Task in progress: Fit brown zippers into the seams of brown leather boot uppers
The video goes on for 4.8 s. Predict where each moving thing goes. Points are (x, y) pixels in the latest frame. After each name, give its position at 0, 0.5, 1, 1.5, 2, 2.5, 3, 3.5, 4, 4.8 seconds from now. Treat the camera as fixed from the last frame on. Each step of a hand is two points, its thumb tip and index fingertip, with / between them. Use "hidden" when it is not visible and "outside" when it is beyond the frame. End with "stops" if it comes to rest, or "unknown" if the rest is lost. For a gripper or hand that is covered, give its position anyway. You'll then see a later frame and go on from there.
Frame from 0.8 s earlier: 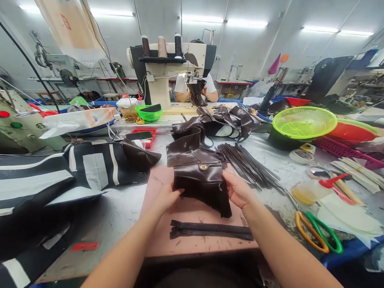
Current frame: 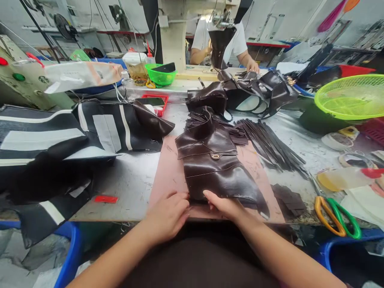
brown leather boot upper with buckle: (215, 166) (210, 169) (210, 168) (210, 169) (209, 167) (209, 163) (207, 159) (206, 156) stops
brown zipper: (201, 202) (198, 207) (197, 206) (206, 204) (212, 201) (217, 200) (214, 197) (214, 195) (217, 192) (221, 191)
scissors with yellow and green handles: (332, 210) (332, 210) (332, 210) (332, 210) (332, 210) (332, 210) (332, 210) (332, 210) (332, 210) (289, 245)
left hand: (186, 212)/(189, 211) (189, 223)/(193, 205) (190, 223)/(193, 204) (195, 220)/(196, 206) (200, 217)/(200, 196) (217, 232)/(221, 201) (224, 232)/(227, 197) (235, 225)/(238, 193) (244, 215)/(240, 190) (247, 212)/(241, 190)

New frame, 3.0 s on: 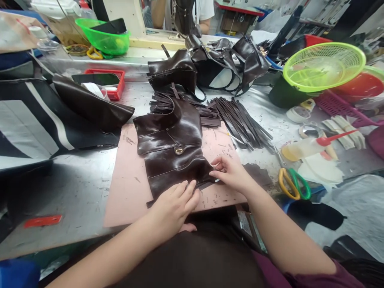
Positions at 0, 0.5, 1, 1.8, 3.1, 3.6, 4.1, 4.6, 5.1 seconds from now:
brown leather boot upper with buckle: (174, 152) (172, 149) (174, 146) (172, 147) (175, 145) (178, 149) (182, 154) (186, 165) (178, 162)
brown zipper: (186, 192) (186, 190) (188, 187) (192, 185) (179, 186) (181, 190) (176, 203) (179, 214) (185, 209)
scissors with yellow and green handles: (291, 179) (291, 179) (291, 179) (255, 224) (291, 207) (285, 178) stops
left hand: (196, 229)/(198, 191) (206, 220)/(209, 185) (216, 206)/(211, 180) (217, 205)/(212, 181) (213, 199)/(214, 177) (211, 184)/(216, 176) (223, 195)/(226, 194) (225, 221)/(227, 213) (159, 204)/(150, 207)
right hand: (210, 172)/(212, 166) (215, 171)/(218, 171) (229, 177)/(226, 176) (249, 220)/(240, 208) (291, 190)/(290, 178) (229, 180)/(225, 179) (224, 194)/(225, 197) (253, 225)/(253, 226) (198, 163)/(197, 167)

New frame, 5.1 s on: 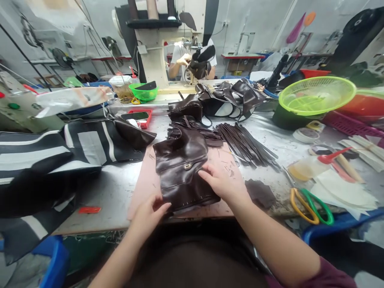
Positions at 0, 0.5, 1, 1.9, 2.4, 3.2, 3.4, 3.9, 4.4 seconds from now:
brown leather boot upper with buckle: (185, 170) (199, 213) (193, 198) (184, 191) (184, 191) (183, 201) stops
brown zipper: (189, 208) (162, 179) (171, 167) (178, 179) (180, 188) (171, 200) stops
left hand: (169, 200)/(163, 203) (139, 181)/(147, 175) (156, 172)/(157, 169) (164, 177)/(166, 178) (164, 186)/(165, 189) (157, 201)/(161, 204) (154, 210)/(160, 210) (151, 212)/(157, 210) (153, 211)/(160, 206)
right hand: (199, 170)/(199, 174) (205, 173)/(198, 173) (209, 235)/(191, 223) (211, 211)/(204, 198) (169, 212)/(174, 214) (170, 205)/(177, 211) (170, 206)/(175, 213) (169, 203)/(177, 208) (169, 203)/(178, 208)

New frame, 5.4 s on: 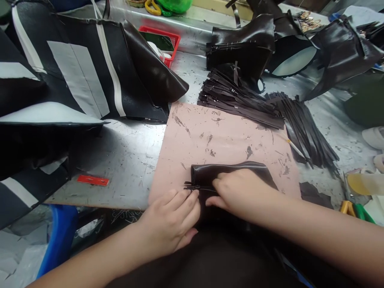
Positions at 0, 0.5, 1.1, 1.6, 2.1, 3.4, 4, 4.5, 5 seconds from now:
brown leather boot upper with buckle: (231, 196) (234, 199) (237, 198) (241, 196) (243, 197) (246, 195) (256, 198) (253, 204) (251, 202)
brown zipper: (210, 189) (217, 187) (215, 188) (219, 186) (220, 185) (222, 182) (229, 182) (219, 183) (217, 183)
thin white and yellow marking pen: (293, 147) (293, 147) (293, 147) (293, 147) (293, 147) (293, 147) (301, 135) (260, 192) (248, 191)
left hand: (195, 225)/(200, 203) (197, 215)/(198, 206) (213, 205)/(224, 198) (216, 204)/(229, 197) (242, 208)/(247, 199) (248, 209)/(250, 203) (229, 217)/(238, 203) (218, 224)/(225, 200) (218, 224)/(225, 198)
right hand: (210, 198)/(224, 195) (228, 191)/(235, 198) (230, 194)/(237, 195) (251, 191)/(261, 197) (259, 189)/(273, 197) (273, 186)/(287, 188) (308, 143)/(304, 140) (248, 185)/(239, 189) (232, 184)/(230, 192)

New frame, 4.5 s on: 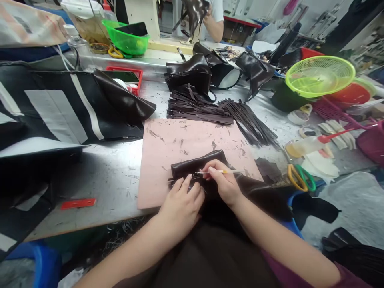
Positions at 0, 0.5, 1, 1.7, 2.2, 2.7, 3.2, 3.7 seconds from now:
right hand: (209, 168)/(205, 173) (201, 172)/(201, 178) (201, 172)/(202, 179) (201, 171)/(202, 178) (204, 170)/(205, 178) stops

